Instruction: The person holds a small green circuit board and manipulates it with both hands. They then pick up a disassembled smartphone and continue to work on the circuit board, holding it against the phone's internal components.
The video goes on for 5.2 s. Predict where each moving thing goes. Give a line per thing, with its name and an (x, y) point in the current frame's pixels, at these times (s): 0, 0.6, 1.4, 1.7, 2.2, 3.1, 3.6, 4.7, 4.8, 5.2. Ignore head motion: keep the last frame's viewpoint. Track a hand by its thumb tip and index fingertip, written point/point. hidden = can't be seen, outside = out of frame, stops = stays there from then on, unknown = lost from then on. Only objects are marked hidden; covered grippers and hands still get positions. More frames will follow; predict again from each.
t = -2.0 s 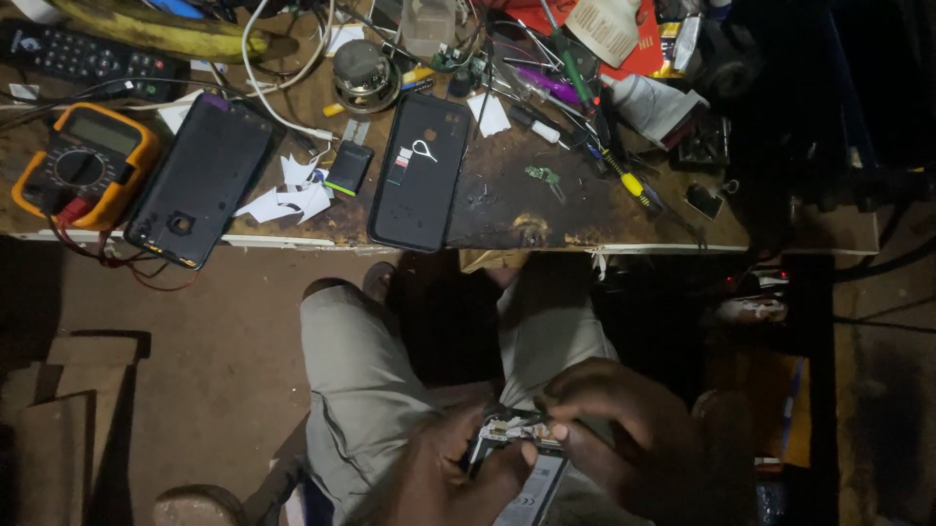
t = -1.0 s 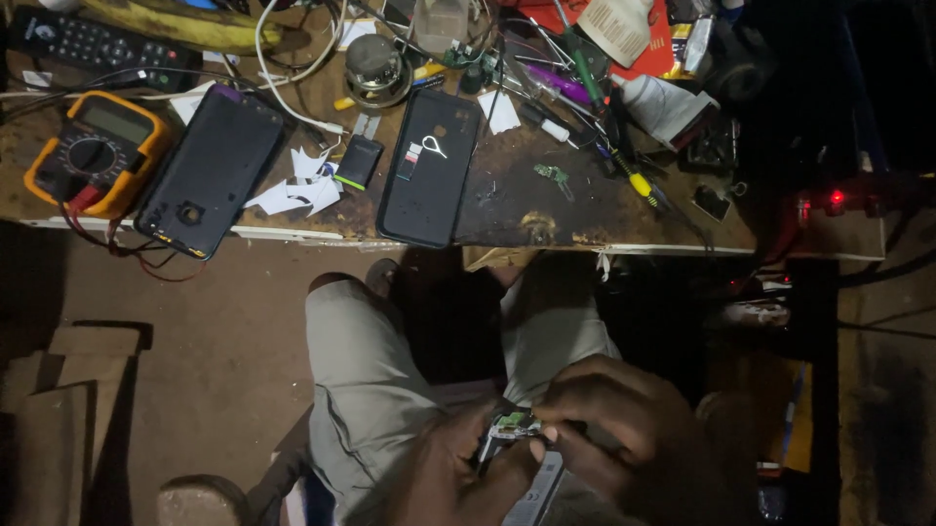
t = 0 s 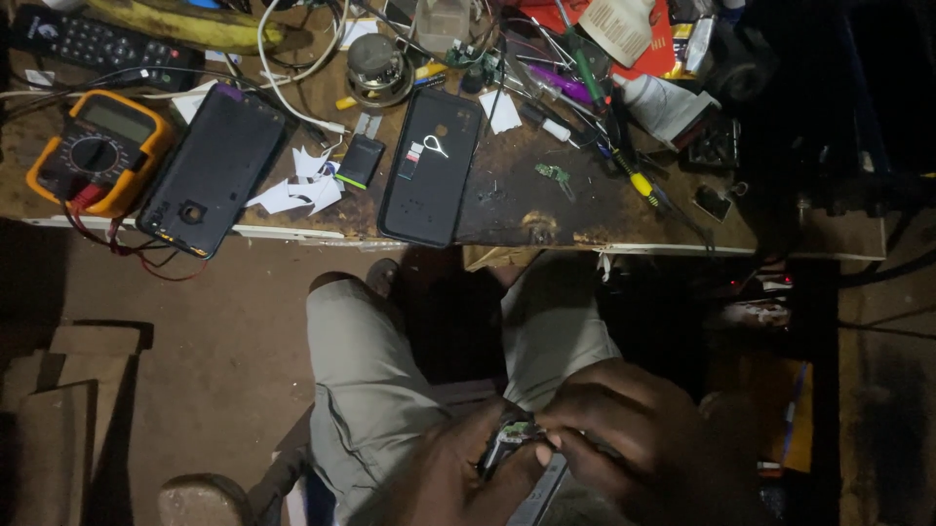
small green circuit board: (516, 430) (516, 427) (516, 428) (515, 424) (516, 425) (515, 425) (517, 432) (519, 456) (523, 465) (521, 481)
disassembled smartphone: (531, 473) (530, 472) (529, 472) (529, 472) (531, 471) (529, 473) (531, 476) (530, 485) (530, 492) (528, 505)
left hand: (544, 438)/(545, 443) (545, 436)/(547, 442) (544, 435)/(555, 435) (542, 433)/(552, 439) (541, 434)/(558, 421) (538, 433)/(538, 448) (526, 430)/(542, 448) (507, 455)/(504, 483) (507, 450)/(531, 464) (503, 468)/(525, 482)
right hand: (556, 434)/(537, 420) (553, 427)/(532, 422) (545, 435)/(532, 417) (538, 429)/(527, 413) (539, 430)/(528, 413) (541, 419)/(532, 413) (548, 451)/(545, 411) (545, 454)/(546, 441) (553, 481)/(546, 444) (555, 486)/(548, 457)

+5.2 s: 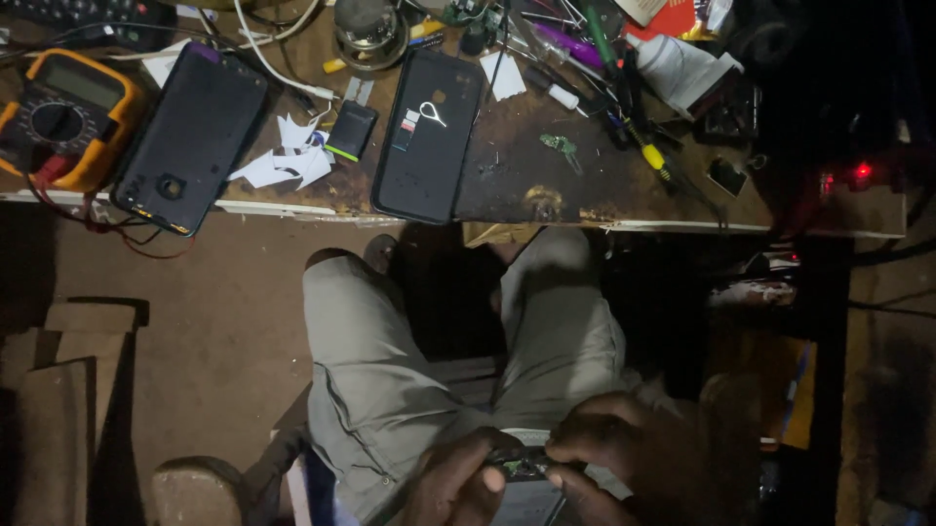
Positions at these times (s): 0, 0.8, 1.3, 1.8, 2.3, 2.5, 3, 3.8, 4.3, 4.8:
small green circuit board: (521, 468) (525, 489) (522, 485) (522, 470) (521, 468) (521, 458) (518, 463) (530, 484) stops
disassembled smartphone: (528, 492) (533, 504) (533, 504) (531, 496) (534, 486) (529, 487) (529, 494) (541, 507) stops
left hand: (502, 457)/(525, 468) (503, 473)/(531, 487) (512, 470)/(532, 492) (511, 455)/(528, 492) (499, 453)/(512, 471) (498, 449)/(518, 475) (511, 451)/(529, 471) (510, 470)/(515, 502) (535, 486)/(533, 493) (526, 487)/(533, 490)
right hand: (556, 472)/(549, 442) (548, 484)/(557, 486) (550, 490)/(551, 469) (542, 464)/(532, 453) (614, 311)/(602, 303) (549, 463)/(538, 444) (536, 461)/(534, 453) (554, 481)/(542, 453) (552, 474)/(545, 460) (555, 484)/(537, 459)

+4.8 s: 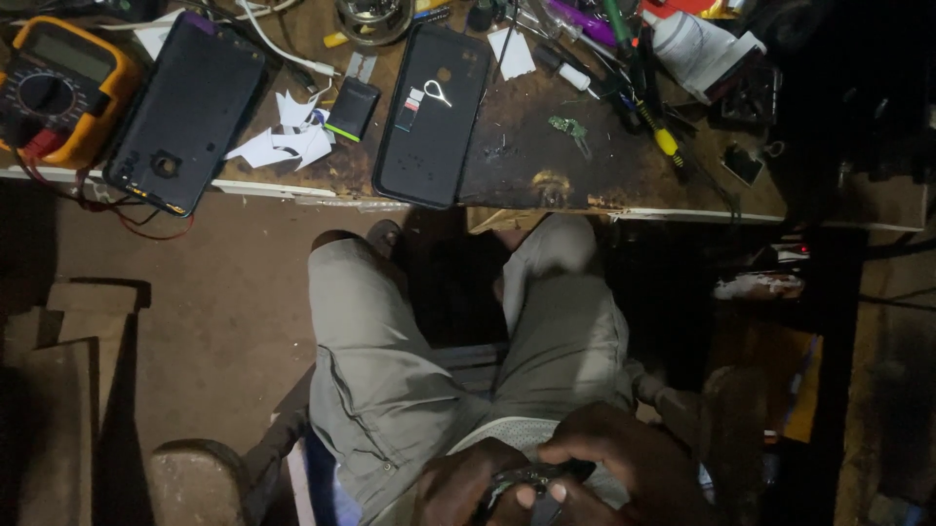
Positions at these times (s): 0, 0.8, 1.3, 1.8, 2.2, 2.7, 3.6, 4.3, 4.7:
small green circuit board: (524, 479) (514, 463) (510, 460) (513, 458) (520, 452) stops
left hand: (524, 479)/(531, 481) (522, 461)/(523, 474) (520, 455)/(526, 471) (504, 473)/(519, 471) (521, 448)/(533, 454) (503, 480)/(529, 473) (511, 476)/(534, 449) (506, 474)/(528, 484) (505, 482)/(503, 492)
right hand: (554, 475)/(536, 450) (548, 455)/(533, 434) (538, 455)/(525, 433) (540, 444)/(532, 432) (553, 445)/(529, 419) (532, 468)/(512, 428) (536, 453)/(519, 429) (530, 461)/(515, 422) (526, 456)/(513, 428)

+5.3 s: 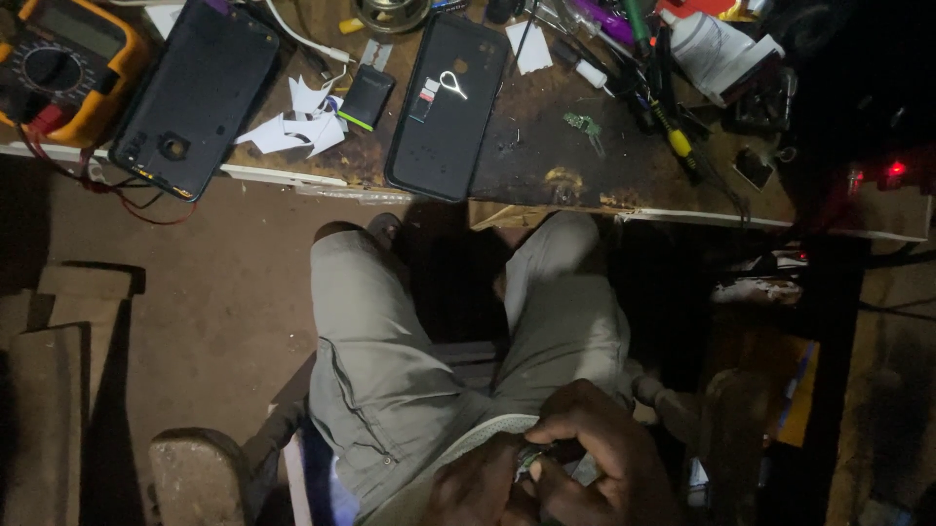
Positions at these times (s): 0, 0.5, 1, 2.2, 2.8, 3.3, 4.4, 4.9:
small green circuit board: (529, 456) (534, 459) (526, 442) (512, 446) (514, 450) (508, 458) stops
left hand: (512, 476)/(529, 444) (522, 479)/(537, 464) (521, 456)/(520, 415) (520, 440)/(532, 469) (521, 449)/(529, 472) (524, 460)/(537, 457) (537, 474)/(532, 459) (532, 457)/(534, 469)
right hand: (530, 455)/(530, 442) (547, 446)/(531, 436) (567, 445)/(532, 402) (570, 459)/(517, 451) (537, 469)/(543, 450) (535, 460)/(541, 435) (555, 455)/(547, 434) (550, 449)/(543, 429)

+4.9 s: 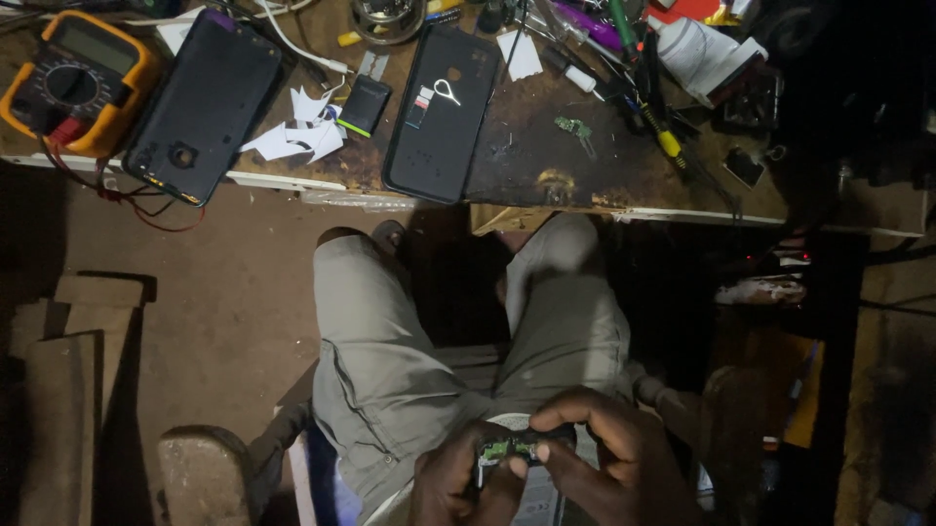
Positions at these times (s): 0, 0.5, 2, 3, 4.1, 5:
small green circuit board: (505, 450) (502, 443) (495, 456) (499, 464) (497, 457) (490, 434)
left hand: (523, 448)/(526, 461) (520, 450)/(523, 455) (517, 459)/(519, 455) (523, 463)/(501, 481) (517, 467)/(519, 454) (507, 431)/(514, 456)
right hand: (542, 442)/(536, 422) (538, 439)/(531, 418) (538, 443)/(529, 430) (539, 454)/(529, 437) (530, 443)/(512, 429) (532, 420)/(516, 412)

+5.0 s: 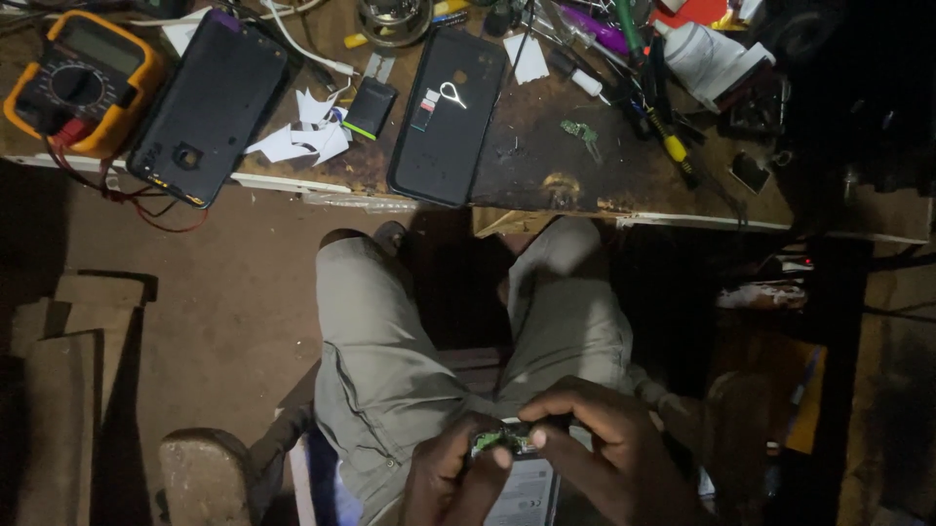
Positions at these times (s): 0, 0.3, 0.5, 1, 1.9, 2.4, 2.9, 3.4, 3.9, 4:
small green circuit board: (494, 440) (492, 428) (493, 432) (486, 445) (485, 461) stops
disassembled smartphone: (522, 478) (514, 468) (514, 470) (507, 475) stops
left hand: (511, 437)/(518, 462) (495, 416)/(507, 464) (491, 429)/(505, 452) (502, 448)/(500, 457) (514, 455)/(499, 453) (507, 457)/(498, 455) (500, 465)/(499, 454) (492, 463)/(498, 458) (501, 453)/(497, 464) (501, 455)/(499, 459)
right hand: (536, 426)/(520, 417) (525, 414)/(515, 409) (528, 425)/(517, 404) (523, 434)/(512, 412) (516, 448)/(508, 428) stops

